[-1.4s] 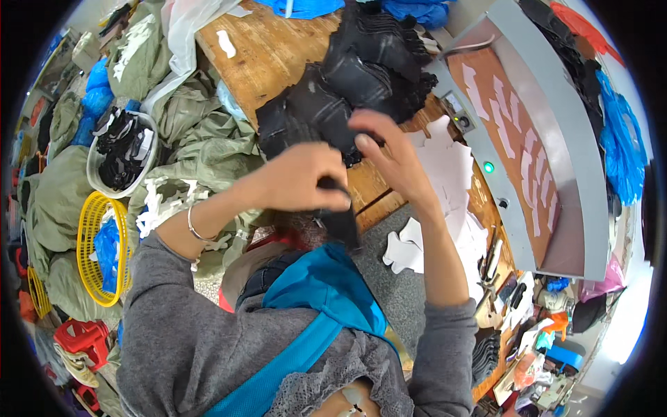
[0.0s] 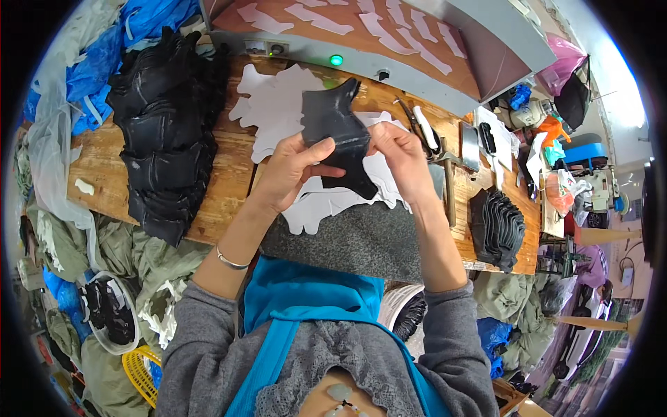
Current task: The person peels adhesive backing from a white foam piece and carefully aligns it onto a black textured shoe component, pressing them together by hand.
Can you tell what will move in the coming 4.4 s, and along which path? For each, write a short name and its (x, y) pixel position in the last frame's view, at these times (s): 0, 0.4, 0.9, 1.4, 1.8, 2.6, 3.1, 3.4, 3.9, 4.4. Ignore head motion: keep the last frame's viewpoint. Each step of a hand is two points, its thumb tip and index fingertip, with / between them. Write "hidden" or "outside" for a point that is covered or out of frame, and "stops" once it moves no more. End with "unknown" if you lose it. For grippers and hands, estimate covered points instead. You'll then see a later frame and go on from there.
black shoe component: (338, 138) (322, 131) (340, 127) (335, 133) (386, 157) (378, 181) (384, 197) (381, 201) (378, 202) (377, 211)
white foam piece: (423, 50) (423, 50) (419, 52) (433, 57) (429, 105) (449, 206) (418, 211) (411, 212) (410, 216) (398, 225)
left hand: (330, 140)/(340, 137) (307, 127)/(317, 134) (324, 135)/(333, 140) (322, 135)/(333, 141) (374, 138)/(387, 146) (359, 151)/(382, 161) (381, 186)/(381, 212) (382, 188)/(374, 214) (394, 226)/(391, 230) (382, 247)/(382, 239)
right hand: (370, 134)/(366, 143) (434, 72)/(433, 71) (434, 70)/(446, 70) (445, 66)/(447, 72) (437, 123)/(423, 102) (448, 197)/(456, 177) (417, 185)/(434, 181) (416, 185)/(434, 183) (420, 191)/(436, 186) (399, 224)/(411, 202)

